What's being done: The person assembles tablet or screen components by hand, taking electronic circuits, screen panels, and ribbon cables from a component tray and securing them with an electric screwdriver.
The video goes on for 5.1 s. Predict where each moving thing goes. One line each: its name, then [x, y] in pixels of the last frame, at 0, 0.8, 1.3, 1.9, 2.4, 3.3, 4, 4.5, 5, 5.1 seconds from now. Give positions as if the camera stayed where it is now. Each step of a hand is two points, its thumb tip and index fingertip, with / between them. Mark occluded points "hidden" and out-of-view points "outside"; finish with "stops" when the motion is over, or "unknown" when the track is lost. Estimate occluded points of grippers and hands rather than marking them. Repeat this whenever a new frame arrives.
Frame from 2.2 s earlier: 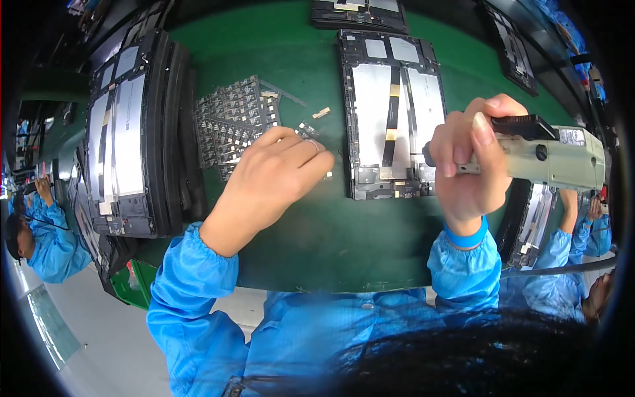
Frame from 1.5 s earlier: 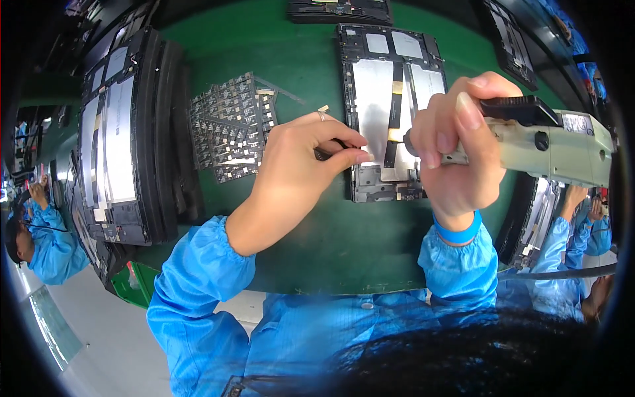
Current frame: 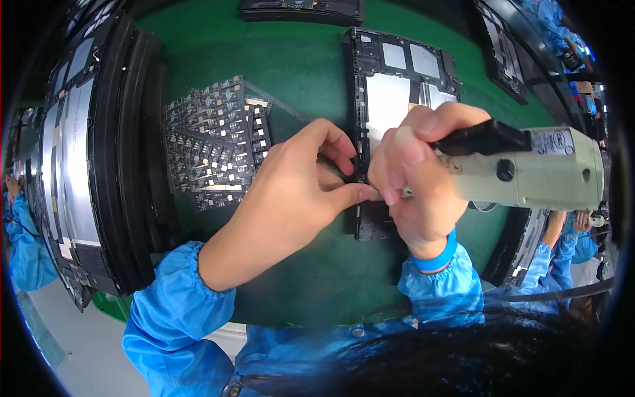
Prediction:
pale green electric screwdriver: [511, 173] [555, 219] [553, 205] [548, 216] [502, 204] [499, 204] [526, 215] [562, 253] [558, 249] [560, 234]
black and silver tablet panel: [407, 124] [407, 124] [407, 124] [407, 124] [407, 124] [407, 124] [407, 124] [377, 107] [449, 47] [449, 47]
left hand: [366, 192]/[343, 158] [346, 187]/[333, 146] [343, 189]/[331, 146] [354, 175]/[337, 145] [345, 177]/[335, 144] [347, 176]/[334, 146] [368, 224]/[359, 155] [409, 207]/[363, 129] [458, 74]/[457, 19] [406, 50]/outside
right hand: [402, 138]/[426, 113] [535, 188]/[545, 175] [522, 173]/[532, 161] [512, 178]/[532, 147] [425, 163]/[445, 127] [387, 176]/[421, 150] [449, 186]/[477, 174] [546, 223]/[554, 212] [540, 212]/[548, 201] [542, 204]/[548, 194]

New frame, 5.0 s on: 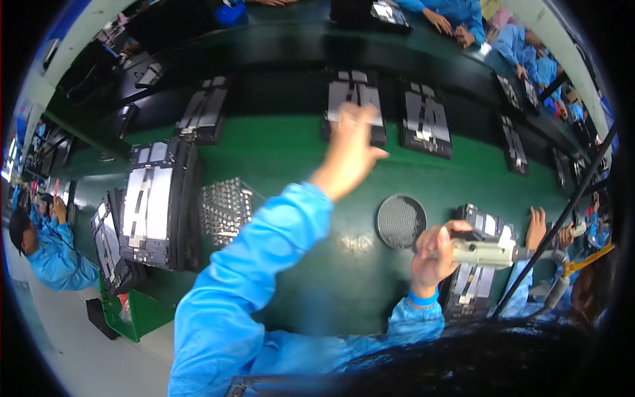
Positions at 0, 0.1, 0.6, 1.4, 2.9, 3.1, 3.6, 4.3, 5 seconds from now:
pale green electric screwdriver: [478, 254] [478, 241] [459, 224] [454, 220] [396, 248] [373, 251] [329, 241] [328, 240] [380, 239]
black and silver tablet panel: [353, 104] [353, 104] [333, 128] [327, 225] stops
left hand: [373, 150]/[362, 109] [334, 145]/[322, 106] [294, 142]/[298, 141] [292, 291]/[283, 251] [285, 256]/[284, 251] [294, 260]/[292, 251] [295, 261]/[284, 246] [293, 260]/[288, 242] [293, 261]/[286, 241]
right hand: [440, 230]/[452, 219] [443, 223]/[454, 213] [424, 209]/[435, 199] [421, 204]/[432, 200] [362, 233]/[377, 208] [347, 239]/[361, 213] [302, 233]/[309, 212] [293, 237]/[305, 219] [321, 233]/[340, 208]

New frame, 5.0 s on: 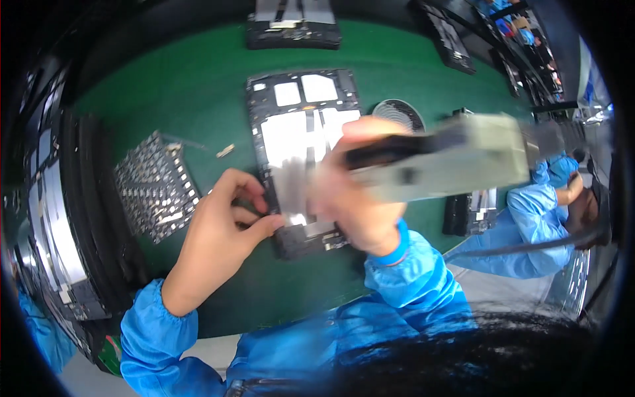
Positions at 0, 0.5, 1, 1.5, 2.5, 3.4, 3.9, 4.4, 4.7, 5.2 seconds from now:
pale green electric screwdriver: [437, 164] [483, 130] [478, 124] [433, 177] [377, 200] [509, 144] [498, 144] [494, 142] [491, 138] [488, 131]
black and silver tablet panel: [308, 159] [308, 159] [308, 159] [308, 159] [308, 159] [316, 44] [261, 25] stops
black and silver tablet panel: [446, 38] [446, 38] [446, 38] [446, 38] [446, 38] [446, 38] [446, 38] [428, 39] [450, 47] [394, 76]
left hand: [278, 221]/[259, 193] [273, 222]/[249, 177] [273, 223]/[248, 178] [278, 211]/[260, 176] [275, 205]/[264, 167] [329, 58]/[282, 37] [401, 46]/[396, 17] [417, 13]/outside outside/[438, 5] [241, 104]/[230, 83]
right hand: [329, 168]/[357, 119] [436, 112]/[446, 102] [422, 109]/[432, 100] [367, 169]/[393, 132] [272, 206]/[294, 193] [471, 117]/[481, 108] [457, 121]/[467, 107] [453, 122]/[462, 108] [446, 117]/[456, 102] [444, 114]/[455, 106]

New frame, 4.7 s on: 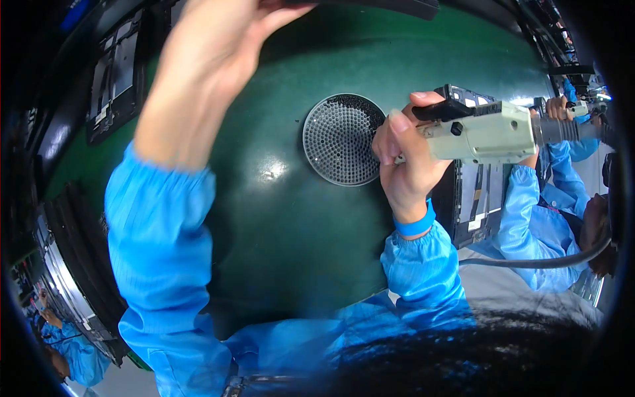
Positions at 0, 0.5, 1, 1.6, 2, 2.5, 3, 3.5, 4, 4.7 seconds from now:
pale green electric screwdriver: [471, 136] [465, 126] [467, 132] [432, 265] [316, 346] [235, 374] [216, 358] [216, 355] [222, 355] [284, 315]
black and silver tablet panel: [367, 5] [186, 146] [267, 234] [261, 228] stops
small circuit board: hidden hidden hidden [185, 250] [244, 294] [244, 296] [247, 290] [246, 292] [244, 292] hidden
left hand: outside [83, 266]/[99, 203] [259, 323]/[236, 287] [181, 253]/[173, 254] [236, 296]/[234, 284] [245, 299]/[234, 292] [246, 298]/[230, 284] stops
right hand: [392, 114]/[408, 86] [385, 112]/[404, 94] [397, 108]/[417, 88] [322, 227]/[329, 157] [261, 286]/[237, 257] [235, 339]/[204, 337] [222, 325]/[193, 322] [218, 320]/[196, 310] [219, 315]/[199, 308] [230, 297]/[219, 295]

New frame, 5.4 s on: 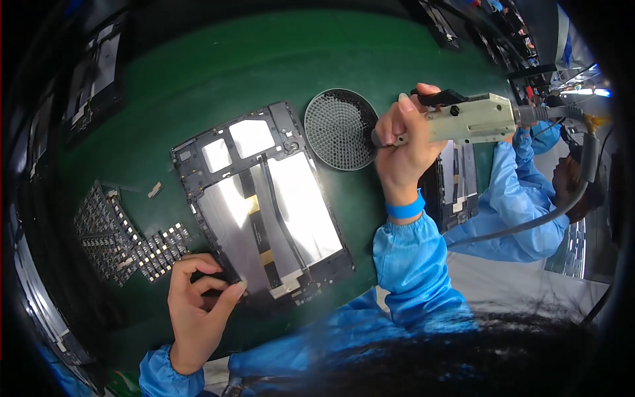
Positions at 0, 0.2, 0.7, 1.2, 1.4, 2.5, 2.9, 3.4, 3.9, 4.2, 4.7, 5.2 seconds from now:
pale green electric screwdriver: [464, 120] [467, 118] [459, 113] [497, 164] [394, 327] [247, 370] [308, 350] [535, 158] [496, 142] [501, 166] [496, 156] [502, 147]
black and silver tablet panel: [263, 206] [263, 206] [263, 206] [263, 206] [263, 206] [263, 206] [263, 206] [255, 232] [201, 10] [178, 13] stops
black and silver tablet panel: hidden hidden hidden hidden hidden hidden hidden [419, 8] [419, 8] [419, 8] [408, 1] [219, 181]
left hand: [240, 288]/[211, 270] [239, 291]/[211, 272] [240, 293]/[214, 272] [238, 285]/[218, 265] [244, 287]/[223, 264] [241, 286]/[222, 265] [238, 290]/[219, 262] [244, 322]/[208, 275] [183, 40]/[164, 42] [398, 39]/[378, 2] [407, 5]/[396, 4] [205, 281]/[175, 239]
right hand: [406, 99]/[419, 84] [406, 98]/[420, 84] [399, 95]/[413, 86] [425, 136]/[449, 98] [311, 315]/[355, 259] [236, 337]/[221, 329] [221, 313]/[223, 315] [517, 140]/[507, 101] [456, 124]/[462, 106] [467, 139]/[466, 122] [467, 128]/[468, 113] [461, 120]/[463, 103]

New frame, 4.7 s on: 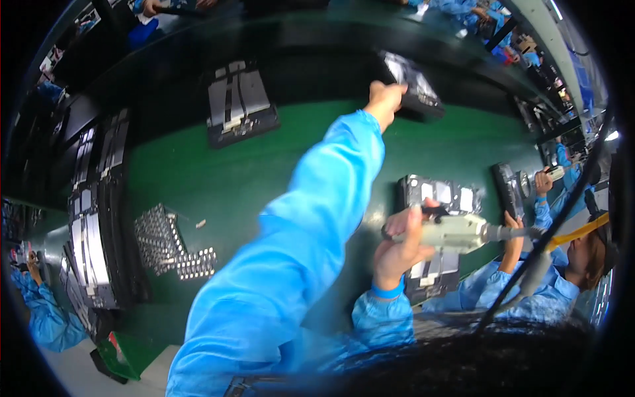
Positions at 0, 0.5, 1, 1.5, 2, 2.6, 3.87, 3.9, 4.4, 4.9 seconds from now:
pale green electric screwdriver: [446, 232] [447, 224] [470, 208] [419, 204] [416, 198] [423, 210] [270, 222] [267, 221] [255, 228] [266, 222]
black and silver tablet panel: [412, 84] [242, 225] [275, 215] stops
small circuit board: hidden hidden hidden hidden [226, 252] hidden [244, 246] [244, 245] [243, 242] [237, 245]
left hand: [409, 89]/[401, 88] [219, 279]/[209, 252] [218, 278]/[207, 245] [211, 266]/[203, 247] [221, 254]/[217, 245] [222, 254]/[224, 253] [237, 248]/[240, 239] [238, 248]/[241, 239] [242, 249]/[236, 226] [234, 252]/[233, 241]
right hand: [416, 210]/[428, 196] [408, 204]/[418, 188] [455, 190]/[460, 170] [382, 193]/[390, 176] [378, 188]/[385, 175] [407, 194]/[404, 168] [257, 211]/[241, 190] [256, 211]/[240, 191] [242, 219]/[234, 200] [251, 219]/[254, 195]

